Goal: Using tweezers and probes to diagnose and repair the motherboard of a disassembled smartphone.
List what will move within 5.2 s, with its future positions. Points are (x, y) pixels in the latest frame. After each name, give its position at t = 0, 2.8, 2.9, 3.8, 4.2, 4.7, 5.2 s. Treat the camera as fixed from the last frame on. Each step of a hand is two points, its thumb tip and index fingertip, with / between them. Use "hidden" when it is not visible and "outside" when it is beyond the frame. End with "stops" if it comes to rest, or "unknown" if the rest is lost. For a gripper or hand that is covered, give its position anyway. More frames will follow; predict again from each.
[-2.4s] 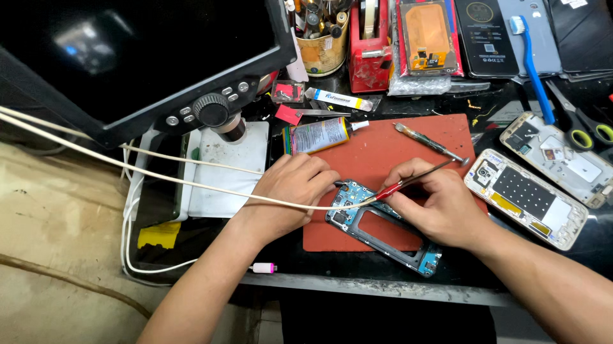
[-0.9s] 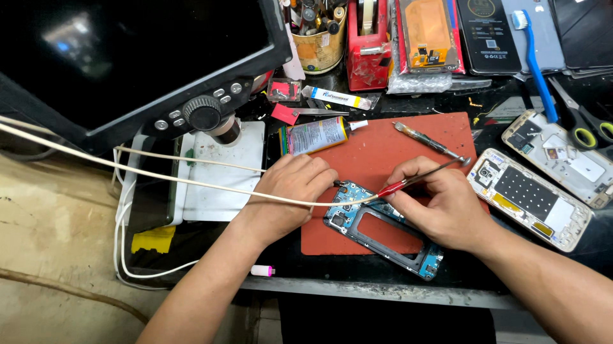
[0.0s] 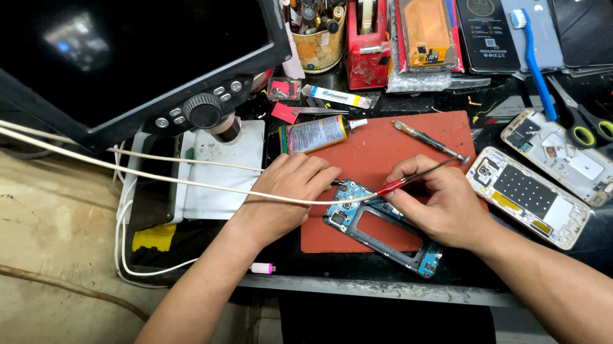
phone frame with blue motherboard: (382, 228) (382, 228) (382, 228) (387, 202) (362, 227) (361, 226) (351, 221)
right hand: (387, 191)/(387, 181) (389, 190)/(385, 177) (394, 189)/(390, 182) (422, 220)/(416, 172) outside outside outside

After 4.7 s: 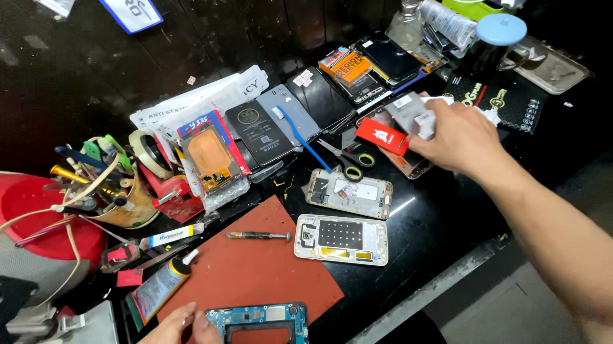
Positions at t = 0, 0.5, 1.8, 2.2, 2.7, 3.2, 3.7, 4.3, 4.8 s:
metal tweezers: hidden hidden (177, 324) (157, 332) (182, 309) (182, 322) (199, 296) (236, 247) (236, 256)
red alligator clip lead: hidden hidden hidden hidden (183, 343) outside (163, 343) (224, 264) (225, 275)
black alligator clip lead: hidden hidden hidden hidden hidden hidden hidden (164, 336) (180, 323)
grey phone screen panel with stickers: (411, 114) (420, 105) (420, 105) hidden hidden hidden hidden hidden hidden
pinkish phone case with red label: (393, 148) (387, 139) (384, 143) (254, 253) (254, 253) (254, 253) hidden hidden hidden
left hand: (201, 312)/(191, 301) (209, 307)/(195, 302) (183, 325)/(169, 321) outside/(156, 336) outside outside outside/(148, 331) outside/(169, 343) (177, 332)/(174, 320)
right hand: (413, 137)/(430, 105) (380, 150)/(383, 126) (404, 135)/(414, 117) (303, 226)/(294, 203) (206, 332)/(205, 315) (198, 340)/(183, 328) (208, 327)/(181, 299) (221, 280)/(223, 264) (222, 289)/(219, 273)

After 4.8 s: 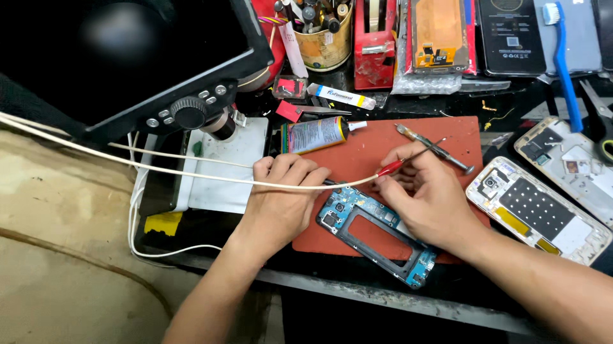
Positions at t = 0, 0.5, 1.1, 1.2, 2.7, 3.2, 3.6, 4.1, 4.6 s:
metal tweezers: (414, 158) (404, 170) (398, 175) stops
red alligator clip lead: (390, 168) (384, 184) (381, 189) (381, 189) (382, 186) (378, 193) (380, 191) stops
left hand: (320, 186)/(323, 175) (323, 185)/(326, 176) (323, 184)/(325, 178) (323, 184)/(325, 178) (316, 185)/(332, 182) (315, 184)/(334, 181) (316, 184)/(334, 181) (312, 184)/(331, 181) (313, 189)/(332, 186)
right hand: (380, 179)/(384, 162) (375, 191)/(373, 176) (375, 196)/(370, 182) (375, 197)/(370, 182) (374, 196)/(371, 182) (372, 200)/(367, 186) (371, 196)/(367, 184) stops

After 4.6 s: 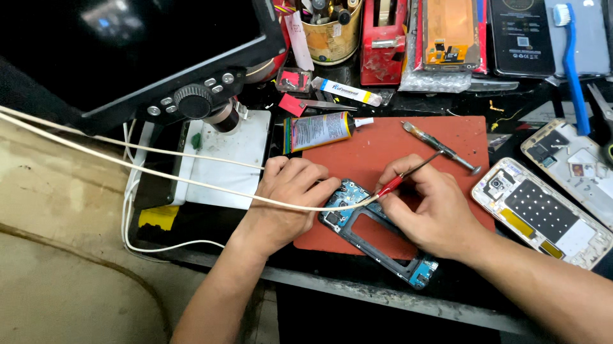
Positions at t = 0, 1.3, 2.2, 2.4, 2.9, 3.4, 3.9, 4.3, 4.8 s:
metal tweezers: (406, 175) (428, 162) (422, 164) (424, 162) (421, 162) (422, 160) (426, 162) stops
red alligator clip lead: (389, 186) (401, 175) (398, 176) (399, 175) (398, 173) (402, 169) (404, 170) (403, 175) (402, 177)
black alligator clip lead: (341, 183) (328, 197) (291, 208) (292, 223) (297, 222) (285, 241) (283, 238) (314, 208) (310, 213)
left hand: (318, 186)/(338, 183) (315, 194)/(331, 193) (280, 211)/(289, 205) (283, 227)/(289, 217) (290, 231)/(296, 218) (278, 247)/(283, 237) (274, 242)/(278, 235) (310, 211)/(314, 202) (301, 214)/(307, 206)
right hand: (381, 193)/(379, 179) (389, 185)/(394, 169) (385, 186)/(394, 175) (385, 186)/(393, 173) (386, 185)/(394, 173) (388, 185)/(395, 169) (390, 184)/(402, 170) (388, 187)/(393, 171) (386, 188)/(397, 175)

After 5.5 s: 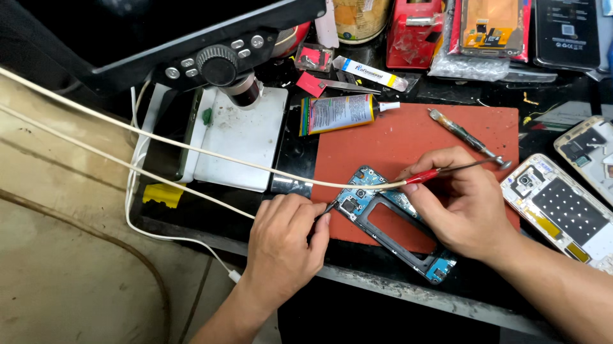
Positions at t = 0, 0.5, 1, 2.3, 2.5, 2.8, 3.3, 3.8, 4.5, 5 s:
metal tweezers: (448, 171) (446, 170) (443, 172) (435, 175) (437, 174) (438, 173) (436, 175) (437, 174) (440, 169) (442, 179)
left hand: (325, 215)/(323, 211) (328, 213)/(326, 209) (330, 214)/(326, 210) (331, 217)/(328, 203) (332, 217)/(329, 201) (331, 217)/(328, 203) (331, 216)/(328, 202) (331, 216)/(329, 198) (336, 218)/(326, 202) (337, 226)/(327, 205)
right hand: (407, 184)/(416, 170) (406, 185)/(415, 172) (407, 186)/(411, 175) (406, 187)/(406, 182) (410, 185)/(408, 180) (409, 185)/(408, 181) (409, 187)/(405, 182) (404, 188)/(406, 181) (407, 180)/(414, 173) (400, 182)/(404, 171)

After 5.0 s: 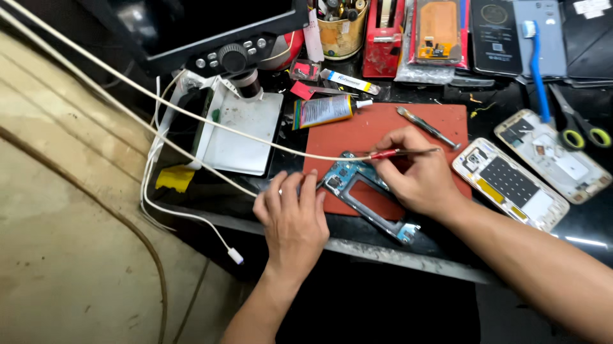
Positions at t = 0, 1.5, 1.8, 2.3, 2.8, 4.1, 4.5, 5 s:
metal tweezers: (404, 153) (405, 151) (402, 151) (401, 154) (402, 154) (404, 158) (397, 126) (397, 126)
red alligator clip lead: (384, 154) (388, 149) (388, 150) (386, 153) (384, 154) (313, 167) (316, 171) (324, 168)
black alligator clip lead: (319, 184) (318, 187) (316, 189) (320, 184) (331, 193) (308, 187) (310, 190) (320, 205)
left hand: (322, 190)/(314, 173) (318, 196)/(308, 180) (318, 197)/(306, 182) (320, 189)/(313, 187) (335, 199)/(331, 184) (312, 175)/(305, 162) (315, 178)/(310, 167) (328, 175)/(318, 163)
right hand: (372, 158)/(375, 148) (381, 153)/(381, 141) (380, 156)/(380, 143) (378, 157)/(378, 143) (376, 157)/(377, 145) (408, 140)/(394, 130) (372, 187)/(376, 160) (342, 174)/(334, 150)

